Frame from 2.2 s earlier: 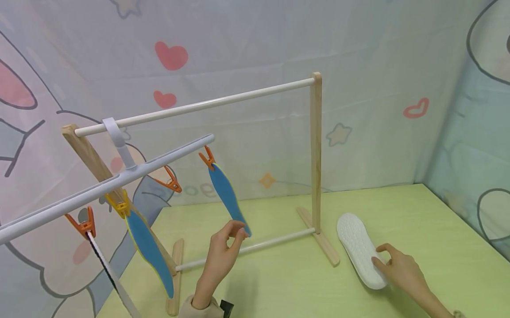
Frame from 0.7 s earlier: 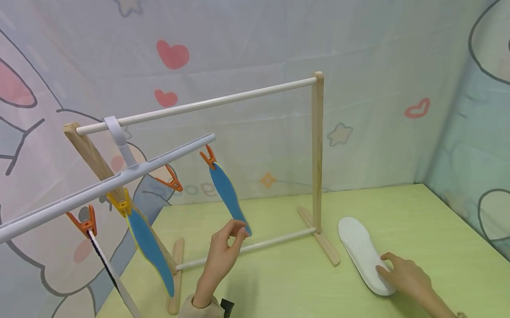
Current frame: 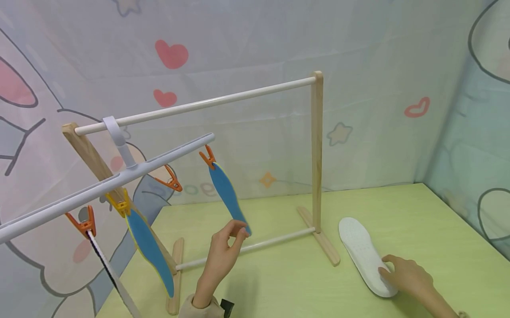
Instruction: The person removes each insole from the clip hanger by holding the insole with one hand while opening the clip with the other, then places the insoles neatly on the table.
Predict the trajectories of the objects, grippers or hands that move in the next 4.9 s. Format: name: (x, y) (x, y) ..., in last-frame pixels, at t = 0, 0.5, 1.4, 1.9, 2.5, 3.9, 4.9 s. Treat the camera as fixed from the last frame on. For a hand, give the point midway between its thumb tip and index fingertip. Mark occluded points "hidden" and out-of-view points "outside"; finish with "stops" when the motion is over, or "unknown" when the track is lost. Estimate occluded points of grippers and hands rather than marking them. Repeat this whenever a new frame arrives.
right hand: (371, 257) (371, 259) (371, 259) (370, 253) (367, 247) (344, 232) (322, 221)

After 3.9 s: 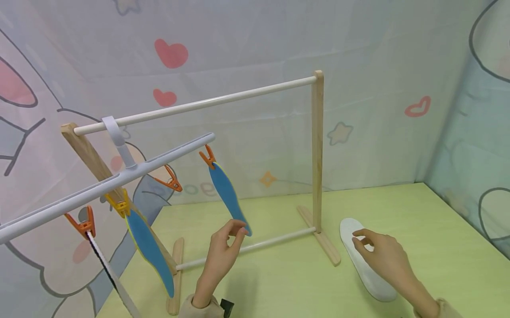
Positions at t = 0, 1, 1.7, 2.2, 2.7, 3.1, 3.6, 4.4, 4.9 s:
left hand: (246, 223) (246, 223) (242, 218) (239, 213) (236, 204) (233, 199) (225, 187) (210, 175) (204, 170)
right hand: (344, 232) (322, 221) (307, 220) (297, 221) (290, 222) (286, 221) (281, 220) (274, 220) (271, 220)

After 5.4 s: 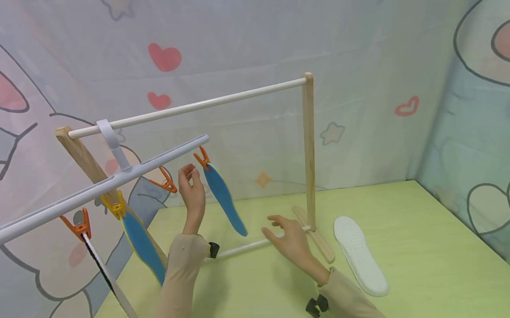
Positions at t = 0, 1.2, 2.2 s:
left hand: (197, 166) (201, 158) (210, 160)
right hand: (263, 220) (255, 218) (246, 218)

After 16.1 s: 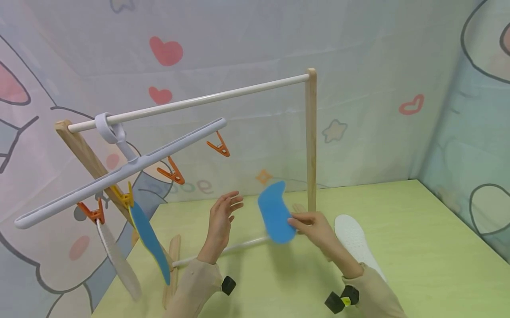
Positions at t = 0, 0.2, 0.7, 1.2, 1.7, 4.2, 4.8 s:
blue insole with yellow edge: (274, 213) (279, 215) (288, 214) (297, 213) (304, 212) hidden hidden
left hand: (235, 192) (235, 193) (237, 195) (244, 204) (247, 206) (249, 212) (248, 213)
right hand: (285, 215) (288, 214) (298, 212) (306, 209) (314, 208) unknown

